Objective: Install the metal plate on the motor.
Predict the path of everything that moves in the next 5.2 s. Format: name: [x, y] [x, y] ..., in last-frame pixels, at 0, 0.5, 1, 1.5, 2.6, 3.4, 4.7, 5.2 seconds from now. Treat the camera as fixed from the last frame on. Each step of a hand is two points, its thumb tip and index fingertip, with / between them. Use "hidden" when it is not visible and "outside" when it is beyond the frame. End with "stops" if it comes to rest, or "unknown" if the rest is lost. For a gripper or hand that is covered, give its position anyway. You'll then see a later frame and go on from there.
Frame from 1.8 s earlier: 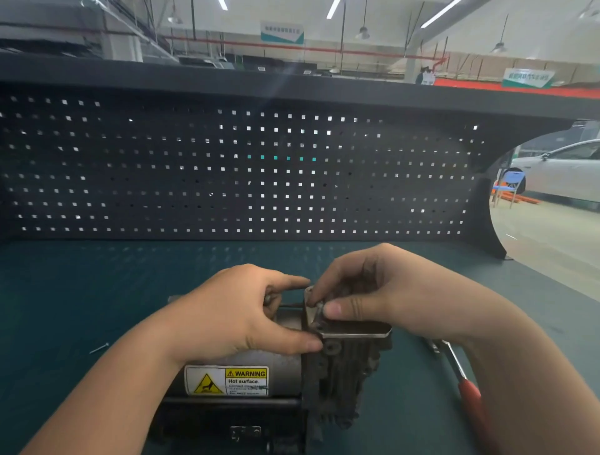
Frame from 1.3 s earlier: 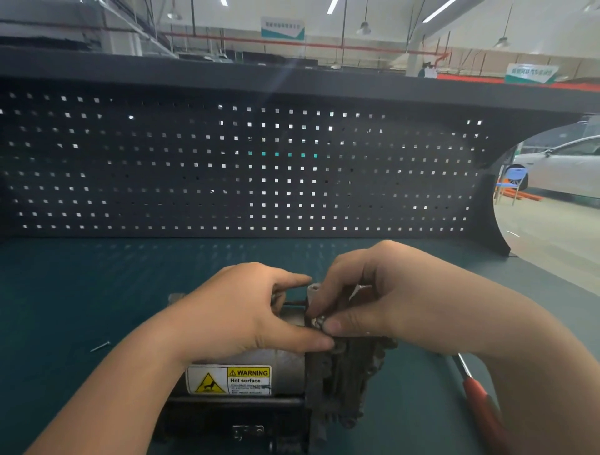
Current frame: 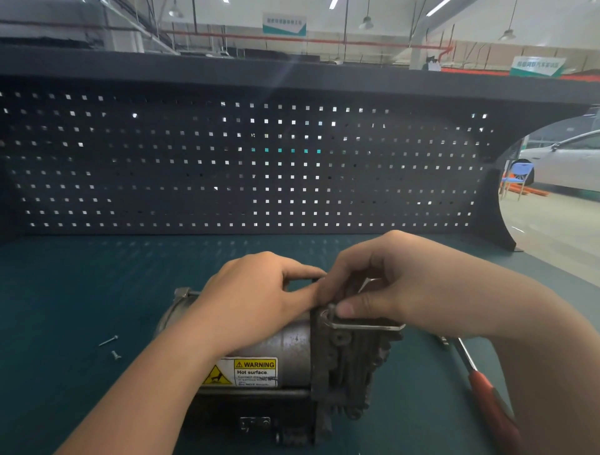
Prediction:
short steel bolt: [331, 311] [325, 309] [327, 313] [358, 242] [396, 297] [405, 297] [400, 303] [396, 310]
left hand: [340, 283]/[342, 271] [336, 283]/[344, 275] [332, 280]/[342, 285] [344, 275]/[348, 263] [357, 322]/[347, 270] [357, 329]/[349, 264] [350, 329]/[344, 257] [359, 327]/[349, 262]
right hand: [327, 311]/[318, 308] [317, 308]/[309, 300] [323, 313]/[320, 308] [356, 245]/[355, 244] [402, 300]/[393, 293] [412, 303]/[398, 293] [406, 307]/[398, 296] [402, 312]/[397, 310]

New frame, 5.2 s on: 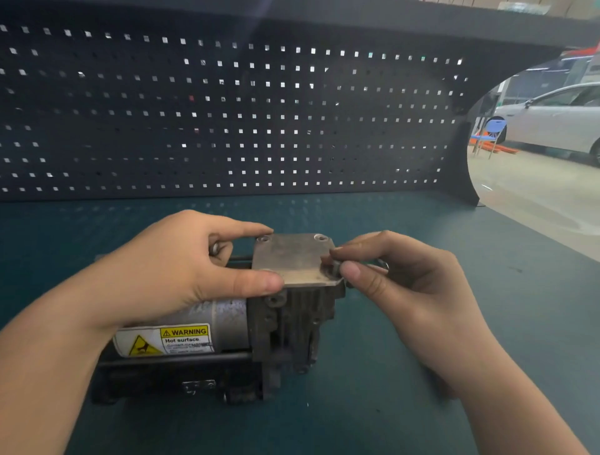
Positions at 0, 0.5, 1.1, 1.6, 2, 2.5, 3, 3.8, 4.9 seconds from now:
right hand: [342, 270]/[336, 268] [343, 273]/[336, 266] [335, 265]/[347, 276] [331, 265]/[337, 271] [324, 271]/[323, 271] [324, 268]/[319, 267] [324, 269]/[329, 272] [323, 267]/[313, 256] [341, 266]/[318, 263]

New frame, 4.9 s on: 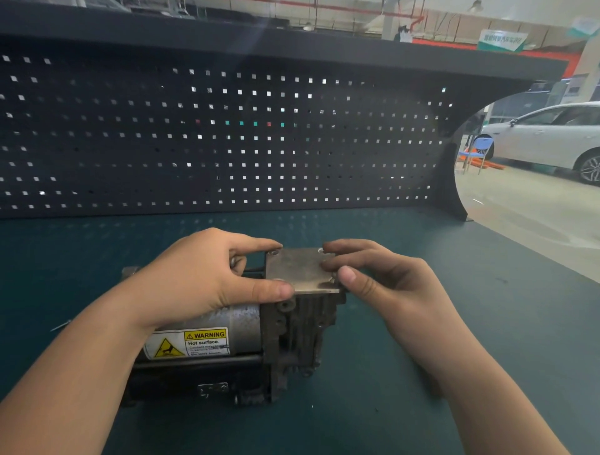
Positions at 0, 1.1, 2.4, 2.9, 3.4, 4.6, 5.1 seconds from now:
left hand: [294, 292]/[296, 237] [293, 292]/[296, 238] [292, 290]/[295, 235] [294, 290]/[295, 236] [252, 228]/[275, 210] [294, 289]/[290, 235] [292, 293]/[293, 234]
right hand: [342, 274]/[322, 272] [333, 270]/[321, 268] [335, 270]/[322, 264] [317, 284]/[341, 278] [363, 245]/[335, 246] [325, 244]/[320, 243] [323, 247]/[313, 246]

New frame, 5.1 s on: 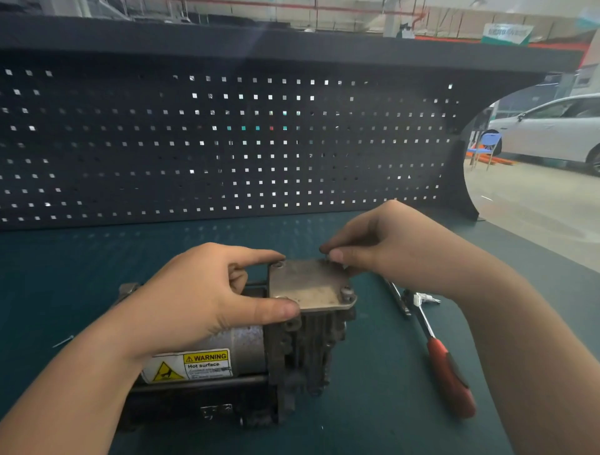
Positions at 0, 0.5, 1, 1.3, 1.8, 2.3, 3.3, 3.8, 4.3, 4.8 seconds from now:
short steel bolt: hidden hidden hidden hidden hidden hidden hidden hidden [254, 289] [267, 295]
left hand: [297, 316]/[298, 245] [296, 316]/[297, 247] [299, 313]/[299, 248] [298, 312]/[298, 247] [299, 311]/[298, 246] [298, 312]/[298, 251] [155, 177]/[230, 239] [140, 190]/[205, 219] [153, 193]/[181, 213] [279, 263]/[284, 250]
right hand: [330, 257]/[319, 256] [322, 256]/[315, 255] [330, 252]/[315, 252] [324, 259]/[328, 254] [327, 251]/[323, 254] [321, 259]/[332, 259] [166, 253]/[167, 248] [253, 224]/[245, 212] [257, 301]/[262, 279] [266, 300]/[254, 288]

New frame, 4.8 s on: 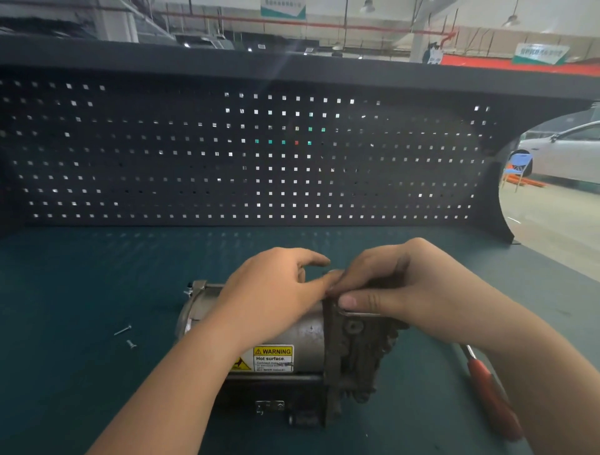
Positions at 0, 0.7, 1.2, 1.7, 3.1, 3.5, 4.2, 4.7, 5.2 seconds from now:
short steel bolt: hidden hidden hidden hidden [255, 263] [254, 263] [352, 228] [333, 263] [329, 271]
left hand: [341, 272]/[338, 261] [343, 274]/[346, 267] [343, 274]/[349, 270] [343, 273]/[347, 267] [240, 193]/[295, 221] [231, 189]/[291, 213] [364, 295]/[336, 254] [370, 310]/[340, 282] [372, 315]/[335, 291]
right hand: [333, 306]/[327, 293] [340, 305]/[326, 304] [332, 310]/[349, 308] [329, 314]/[333, 308] [321, 326]/[340, 288] [309, 254]/[340, 266] [350, 221]/[339, 226] [329, 263]/[331, 261] [322, 271]/[332, 269]

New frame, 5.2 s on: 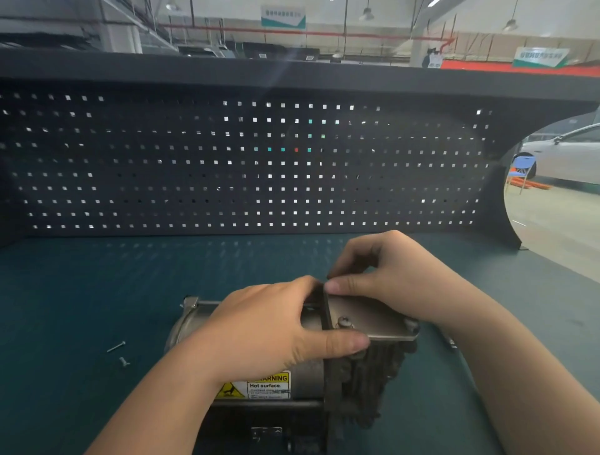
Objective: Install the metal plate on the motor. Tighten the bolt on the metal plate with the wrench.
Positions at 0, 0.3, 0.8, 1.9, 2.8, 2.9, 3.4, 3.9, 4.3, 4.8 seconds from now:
red-handled ratchet wrench: [490, 393] [490, 393] [490, 393] [490, 393] [490, 393] [490, 393] [490, 393] [527, 306] outside outside
short steel bolt: [327, 286] [328, 283] [327, 289] hidden hidden [330, 285] [345, 286] [345, 286] [345, 286] hidden
left hand: [373, 338]/[335, 307] [372, 341]/[335, 303] [371, 340]/[329, 311] [371, 338]/[332, 308] [373, 338]/[338, 303] [373, 339]/[343, 296] [404, 364]/[360, 284] [409, 369]/[356, 267] [330, 232]/[361, 264] [384, 218]/[419, 253]
right hand: [320, 286]/[331, 283] [326, 283]/[318, 283] [321, 290]/[324, 277] [314, 287]/[332, 286] [322, 284]/[341, 281] [320, 295]/[330, 289] [444, 332]/[457, 339] [479, 289]/[470, 295] [426, 259]/[422, 239] [433, 265]/[446, 212]

